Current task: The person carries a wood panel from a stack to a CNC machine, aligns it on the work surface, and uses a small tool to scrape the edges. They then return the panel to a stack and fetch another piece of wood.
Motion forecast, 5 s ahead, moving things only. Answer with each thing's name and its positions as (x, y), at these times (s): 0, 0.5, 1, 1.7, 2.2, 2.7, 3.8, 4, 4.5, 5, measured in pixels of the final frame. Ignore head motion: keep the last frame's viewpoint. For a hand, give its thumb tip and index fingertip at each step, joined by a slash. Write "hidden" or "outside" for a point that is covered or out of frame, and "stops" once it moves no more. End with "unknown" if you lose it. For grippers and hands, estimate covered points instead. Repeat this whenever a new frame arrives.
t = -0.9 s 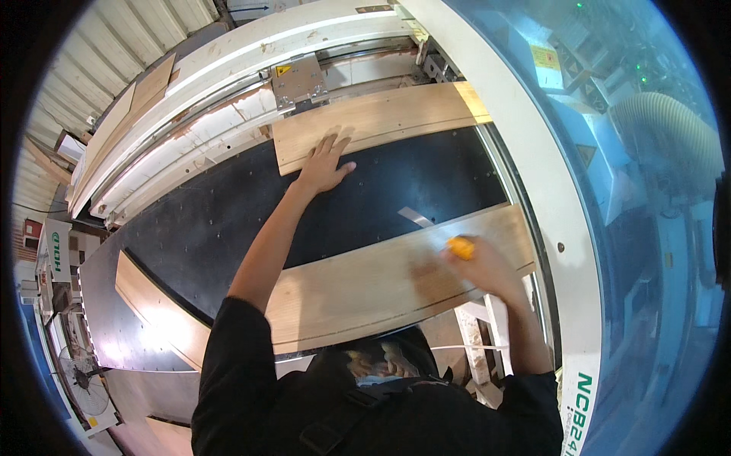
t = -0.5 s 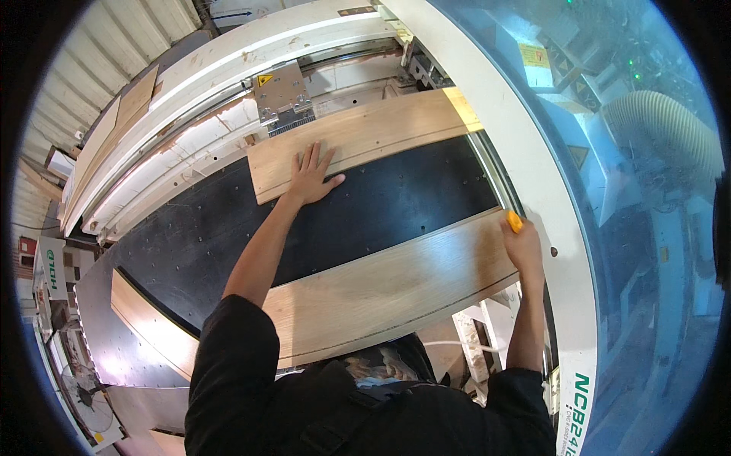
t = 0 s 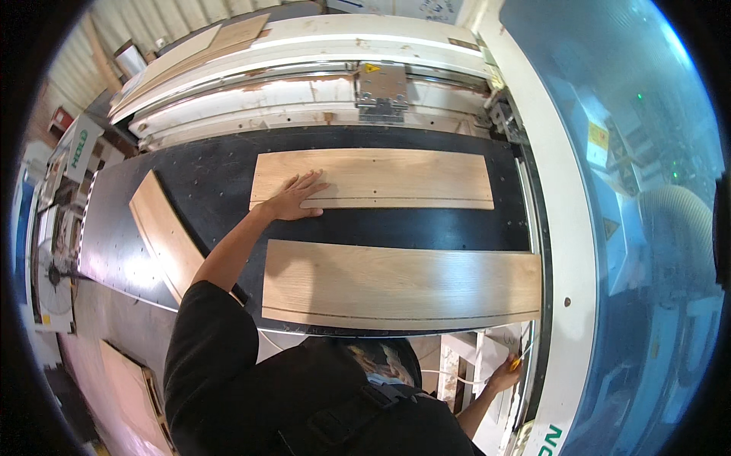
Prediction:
light wood panel with groove and drilled holes: (373, 179) (359, 183) (355, 180) (301, 210) (220, 234) (169, 266) (173, 253) stops
light wood panel with groove: (405, 285) (405, 285) (405, 285) (405, 285) (405, 285) (405, 285) (405, 285) (405, 285) (414, 279) (424, 184)
left hand: (321, 212)/(326, 183) (260, 219)/(248, 201) (267, 215)/(256, 205) (191, 241)/(192, 246) (224, 250)/(197, 239) (203, 294)/(179, 279) (229, 281)/(210, 263) (276, 262)/(261, 234) (294, 237)/(291, 215) (326, 210)/(327, 173)
right hand: (515, 353)/(520, 357) (507, 244)/(518, 232) (462, 191)/(478, 180) (457, 181)/(459, 179) (342, 241)/(344, 231) (234, 354)/(233, 349) (318, 312)/(312, 303) (365, 308)/(367, 291) (426, 319)/(432, 294) (440, 217)/(453, 192)

